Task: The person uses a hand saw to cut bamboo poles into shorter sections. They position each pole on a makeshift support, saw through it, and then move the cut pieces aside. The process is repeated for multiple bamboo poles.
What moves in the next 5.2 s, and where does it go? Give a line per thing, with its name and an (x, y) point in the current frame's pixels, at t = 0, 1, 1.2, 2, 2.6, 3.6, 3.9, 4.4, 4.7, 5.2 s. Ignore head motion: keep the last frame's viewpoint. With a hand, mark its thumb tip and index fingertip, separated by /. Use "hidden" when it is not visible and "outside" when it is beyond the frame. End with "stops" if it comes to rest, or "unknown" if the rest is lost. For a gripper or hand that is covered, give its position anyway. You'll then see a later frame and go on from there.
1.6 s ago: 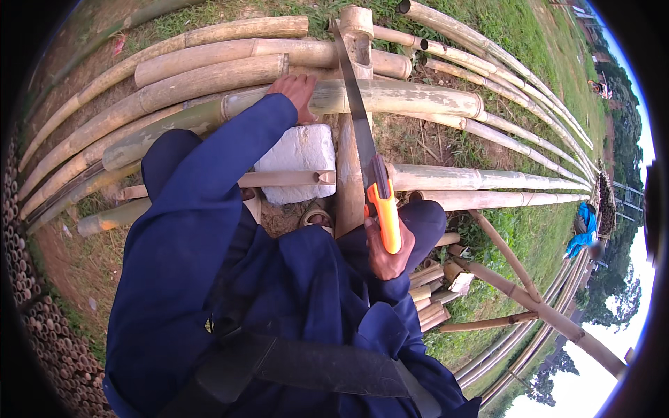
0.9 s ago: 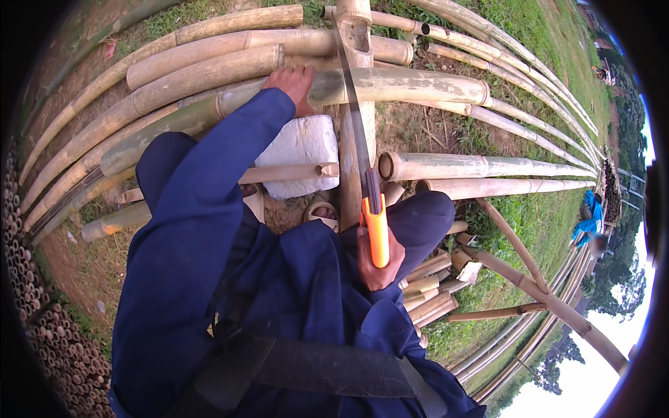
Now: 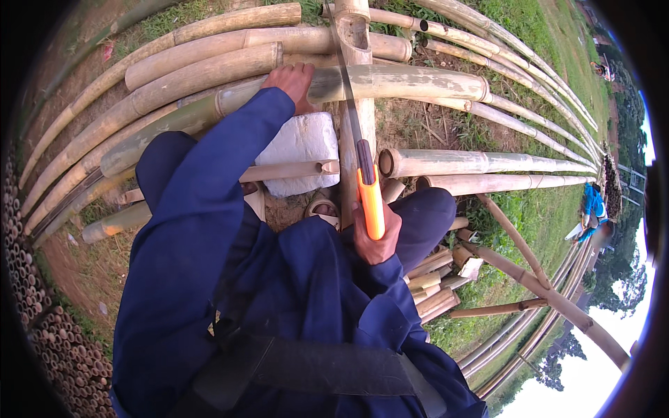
hand saw with orange handle: (360, 141) (362, 158) (363, 118) (366, 170) (416, 154) (463, 165) stops
thick green bamboo pole: (193, 115) (195, 114) (197, 112) (199, 114) (201, 107) (199, 107) (193, 117) (203, 124) (208, 120) (275, 87)
short thick bamboo section: (420, 82) (419, 79) (421, 81) (418, 83) (412, 80) (424, 97) (430, 99) (460, 87) (525, 141) (500, 321)
left hand: (315, 107)/(306, 72) (310, 106)/(303, 73) (312, 106)/(304, 74) (312, 97)/(303, 68) (309, 102)/(301, 68) (300, 121)/(303, 83) (306, 112)/(303, 78) (314, 115)/(306, 81) (309, 115)/(301, 74) (277, 88)/(276, 61)
right hand: (356, 211)/(360, 203) (358, 213)/(361, 207) (359, 190)/(360, 186) (362, 217)/(367, 205) (404, 223)/(410, 215) (491, 130)/(472, 122) (485, 103)/(476, 96) (481, 72)/(513, 83) (555, 142)/(568, 162) (525, 314)/(532, 321)

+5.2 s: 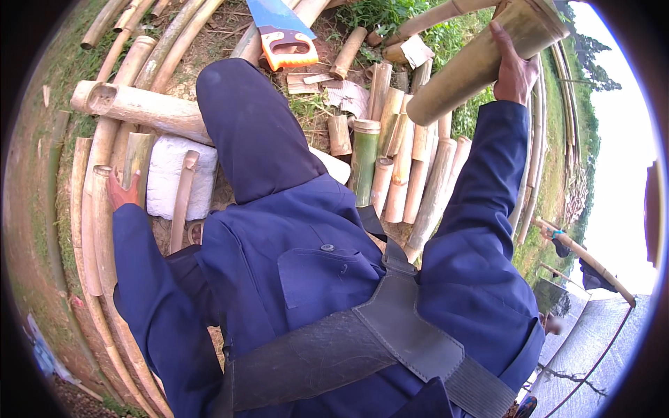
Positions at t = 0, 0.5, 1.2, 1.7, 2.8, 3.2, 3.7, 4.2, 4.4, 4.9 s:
thick green bamboo pole: (135, 172) (135, 202) (135, 202) (140, 266) (221, 380) (223, 363) (175, 377) (171, 381) (171, 381) hidden
short thick bamboo section: (483, 61) (414, 175) (392, 124) hidden hidden hidden hidden hidden hidden hidden
left hand: (134, 172)/(114, 167) (96, 206)/(82, 200) (126, 265)/(118, 260) (141, 216)/(133, 212) (223, 348)/(227, 361) (223, 353)/(229, 364) (177, 298)/(168, 313) (162, 265)/(150, 281) (160, 265)/(148, 281) (160, 274)/(149, 291)
right hand: (491, 26)/(513, 28) (404, 151)/(425, 144) (395, 105)/(430, 90) (328, 55)/(355, 19) (252, 32)/outside (248, 38)/outside (247, 77)/(248, 31) (247, 92)/(261, 43) (244, 95)/(255, 46) (236, 104)/(231, 62)

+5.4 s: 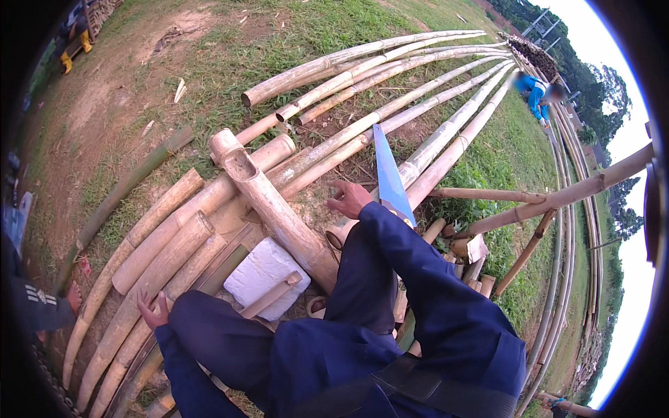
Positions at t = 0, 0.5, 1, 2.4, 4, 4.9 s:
long pale bamboo pole: (371, 65) (371, 65) (358, 72) (345, 112) (323, 106) (236, 179)
left hand: (163, 292)/(141, 287) (298, 205)/(293, 195) (304, 210)/(300, 200) (261, 195)/(253, 183) (234, 206)/(217, 189) (118, 355)/(107, 336)
right hand: (330, 206)/(334, 185) (310, 122)/(313, 125) (310, 93)/(303, 104) (218, 258)/(222, 231) (345, 304)/(341, 285) (330, 258)/(326, 239)

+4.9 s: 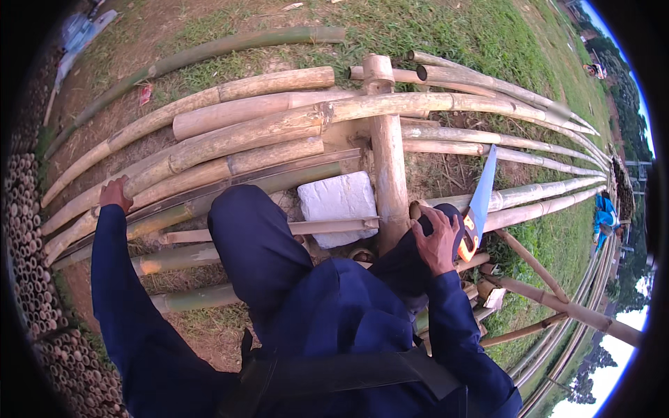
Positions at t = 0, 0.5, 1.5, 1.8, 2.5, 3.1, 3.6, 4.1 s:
long pale bamboo pole: (382, 104) (285, 108) (278, 119) (267, 115) (272, 123) stops
long thin bamboo slat: (204, 189) (204, 189) (204, 189) (204, 189) (204, 189) (172, 192) (191, 170) (159, 168)
short flat bamboo strip: (298, 228) (298, 228) (316, 234) (321, 229) (197, 273) (183, 290) stops
left hand: (125, 201)/(123, 178) (264, 107)/(252, 85) (227, 146)/(212, 126) (217, 135)/(200, 115) (236, 229)/(230, 222) (212, 202)/(213, 207) (186, 162)/(185, 167) (169, 160)/(170, 160)
right hand: (414, 225)/(422, 207) (378, 225)/(378, 209) (342, 241)/(334, 217) (351, 221)/(350, 214) (317, 216)/(312, 194) (324, 150)/(323, 145) (335, 149)/(327, 137) (318, 150)/(314, 134)

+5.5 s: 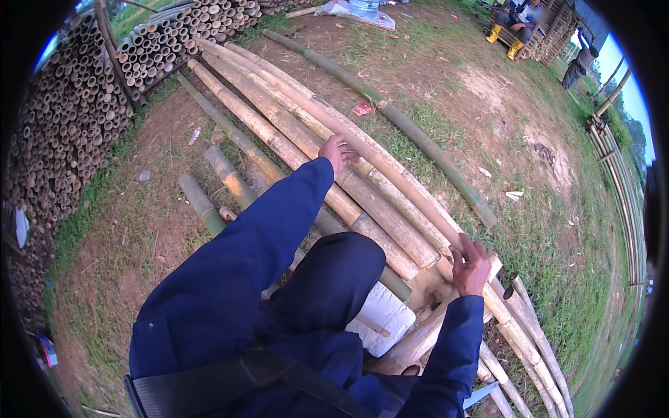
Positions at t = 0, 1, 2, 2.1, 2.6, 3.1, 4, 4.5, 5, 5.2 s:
hand saw with orange handle: (480, 394) (480, 394) (480, 394) (480, 394) (480, 394) (480, 394) (469, 405) (531, 350) (505, 290) (499, 287)
long pale bamboo pole: (431, 232) (431, 232) (431, 232) (431, 232) (431, 232) (431, 232) (509, 300) (507, 288) (493, 283) (492, 279)
long thin bamboo slat: (350, 138) (370, 155) (372, 166) (385, 178) (404, 193) (407, 197) (397, 184) (411, 192) (405, 191) (405, 191)
left hand: (341, 133)/(346, 139) (387, 178)/(382, 190) (371, 164)/(359, 182) (387, 181)/(369, 180) (420, 244)/(435, 220) (425, 236)/(435, 228) (425, 253)/(434, 231) (429, 249)/(432, 230) (403, 227)/(408, 204) (403, 227)/(408, 204)
right hand: (454, 250)/(462, 235) (459, 258)/(467, 246) (465, 279)/(473, 267) (462, 276)/(471, 263) (449, 268)/(458, 257) (449, 388)/(464, 386) (402, 409)/(414, 410) (459, 406)/(463, 406) (437, 338)/(434, 340) (432, 330)/(432, 329)

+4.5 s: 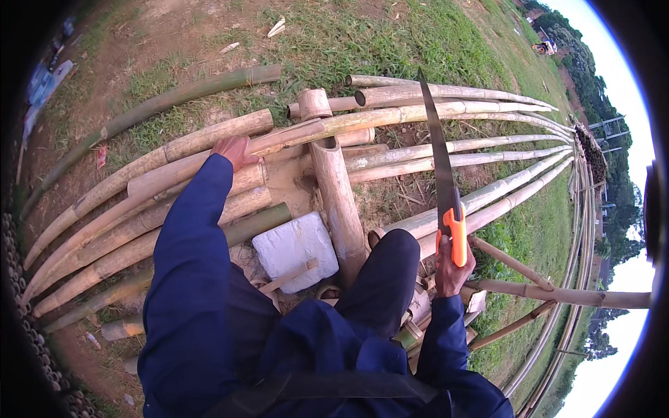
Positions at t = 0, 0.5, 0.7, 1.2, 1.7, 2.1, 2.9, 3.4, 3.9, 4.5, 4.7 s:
hand saw with orange handle: (445, 183) (324, 153) (312, 159) (289, 175) (279, 162) (278, 154) (272, 162) (268, 157) (274, 192) (281, 183) (290, 205)
long pale bamboo pole: (345, 123) (333, 131) (330, 130) (319, 133) (321, 132) (322, 132) (313, 132) stops
long thin bamboo slat: (167, 180) (175, 174) (171, 177) (164, 184) (162, 190) (162, 189) (151, 219) (192, 219) stops
left hand: (259, 161)/(244, 145) (221, 177)/(204, 157) (222, 177)/(204, 157) (226, 175)/(208, 154) (227, 173)/(208, 153) (230, 171)/(210, 152) (219, 187)/(207, 158) (228, 170)/(202, 152) stops
right hand: (444, 238)/(448, 231) (346, 226)/(349, 227) (335, 227)/(335, 221) (310, 229)/(314, 223) (299, 202)/(304, 208) (297, 187)/(300, 197) (297, 194)/(303, 192) (295, 198)/(301, 199) (292, 239)/(301, 245) (306, 231)/(308, 231) (329, 271)/(327, 261)

